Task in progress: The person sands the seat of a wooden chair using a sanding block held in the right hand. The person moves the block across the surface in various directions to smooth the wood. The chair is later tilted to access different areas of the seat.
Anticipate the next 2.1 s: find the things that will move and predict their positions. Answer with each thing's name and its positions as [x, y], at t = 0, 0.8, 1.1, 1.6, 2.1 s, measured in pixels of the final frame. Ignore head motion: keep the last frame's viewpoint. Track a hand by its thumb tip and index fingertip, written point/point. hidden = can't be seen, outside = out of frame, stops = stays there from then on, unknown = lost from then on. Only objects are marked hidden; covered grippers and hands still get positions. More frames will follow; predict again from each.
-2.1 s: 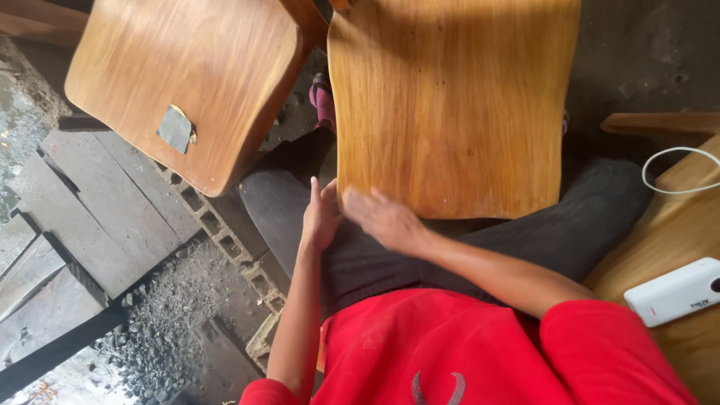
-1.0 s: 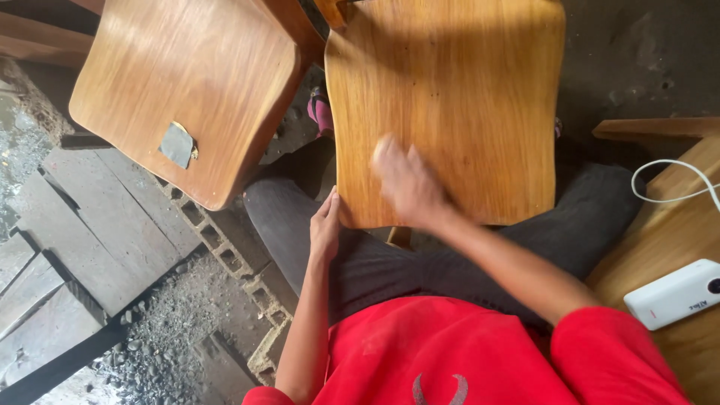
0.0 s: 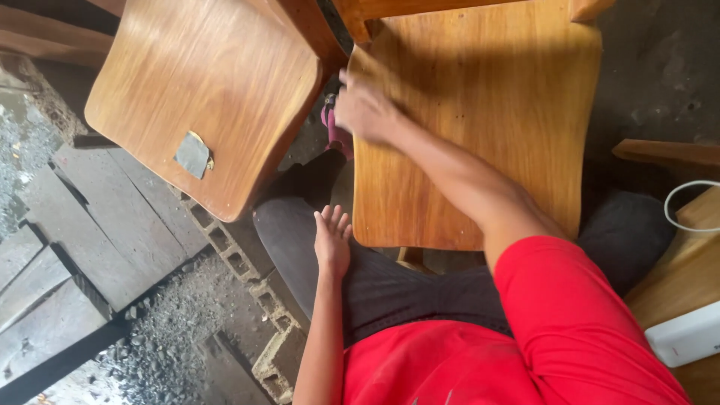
folded beige sandpaper: [343, 88] [356, 234] [354, 151] [352, 119] [388, 230]
left hand: [316, 214]/[328, 208] [305, 215]/[325, 206] [310, 211]/[333, 203] [334, 200]/[356, 198] [329, 200]/[352, 191]
right hand: [357, 95]/[335, 70] [372, 257]/[361, 255] [352, 176]/[349, 170] [355, 144]/[342, 133] [395, 248]/[379, 229]

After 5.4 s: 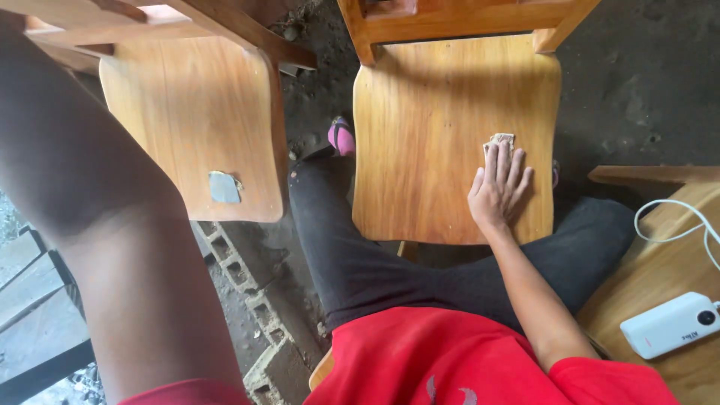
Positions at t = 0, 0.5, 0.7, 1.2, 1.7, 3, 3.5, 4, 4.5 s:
folded beige sandpaper: [499, 144] [499, 174] [513, 137] [537, 156] [522, 152] [449, 130] [437, 53] [391, 71] [373, 130]
paler wooden chair: [197, 129] [206, 116] [209, 111] [216, 101] stops
right hand: [482, 168]/[493, 147] [481, 202]/[491, 179] [489, 162]/[501, 135] [514, 183]/[530, 159] [499, 181]/[509, 153] [434, 159]/[441, 133] [417, 81]/[429, 50] [377, 102]/[381, 72] [371, 161]/[366, 138]

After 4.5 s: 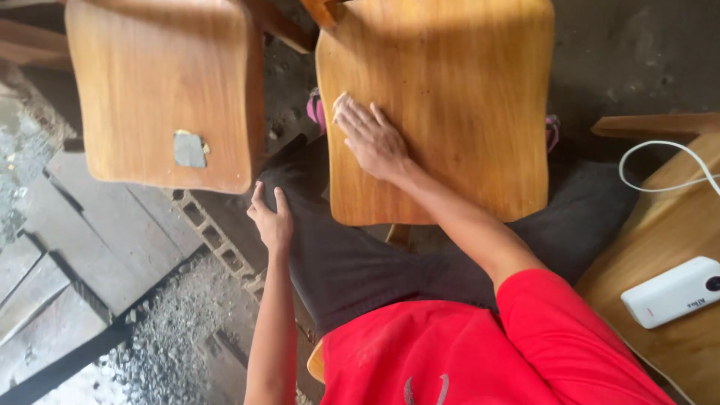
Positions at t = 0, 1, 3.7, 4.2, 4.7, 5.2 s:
golden wooden chair with reddish backrest: [436, 110] [436, 110] [447, 97] [587, 20] [628, 36] outside
folded beige sandpaper: [342, 105] [413, 141] [607, 100] outside outside outside
left hand: [277, 191]/[260, 184] [382, 197]/[375, 173] unknown
right hand: [344, 140]/[335, 114] [405, 176]/[400, 152] [623, 96]/[619, 98] outside outside outside

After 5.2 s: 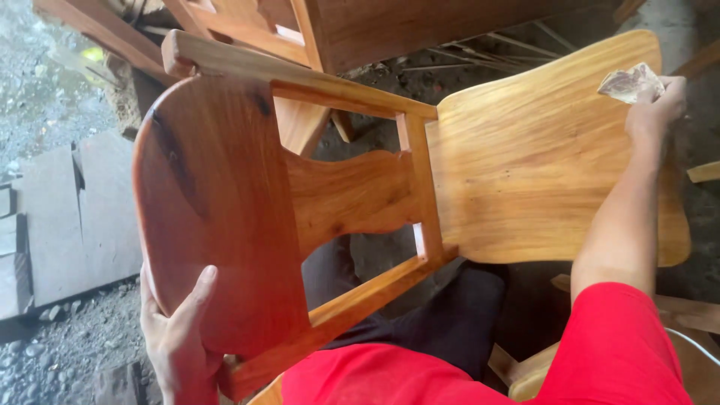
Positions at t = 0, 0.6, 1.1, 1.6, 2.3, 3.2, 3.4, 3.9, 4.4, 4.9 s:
golden wooden chair with reddish backrest: [546, 163] [517, 141] [522, 131] [492, 145] [544, 148] [524, 166] [525, 164] [528, 167] [524, 173] [521, 168]
folded beige sandpaper: [630, 84] [578, 70] [486, 205] [539, 204] [695, 182] [401, 185] [417, 185] [365, 207] [366, 197] [324, 196]
left hand: [211, 272]/[167, 234] [180, 228]/[151, 203] [222, 242]/[133, 192] [180, 270]/[139, 223] [198, 284]/[155, 234] [225, 281]/[177, 255] [225, 279]/[177, 252] [224, 283]/[176, 256] [228, 295]/[185, 265] [238, 300]/[181, 270]
right hand: [655, 87]/[656, 81] [601, 74]/[600, 69] [493, 207]/[495, 204] [551, 212]/[556, 207] [701, 179]/[718, 172] [401, 185]/[407, 182] [416, 189]/[423, 190] [358, 220]/[355, 201] [376, 216]/[360, 194] [325, 196]/[312, 191]

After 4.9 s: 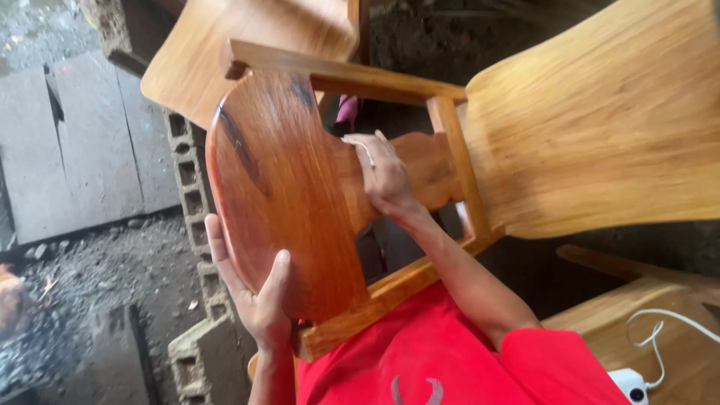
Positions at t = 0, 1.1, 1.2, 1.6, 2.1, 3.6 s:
folded beige sandpaper: [359, 147] [408, 140] [414, 142] [399, 180] [411, 186] [324, 131]
left hand: [281, 258]/[211, 221] [271, 245]/[189, 212] [262, 234]/[207, 200] [379, 192]/[392, 175] [393, 191]/[397, 173] [268, 233]/[209, 195]
right hand: [361, 148]/[345, 141] [421, 148]/[410, 143] [430, 149]/[415, 138] [422, 169]/[401, 152] [413, 193]/[397, 159] [322, 139]/[314, 121]

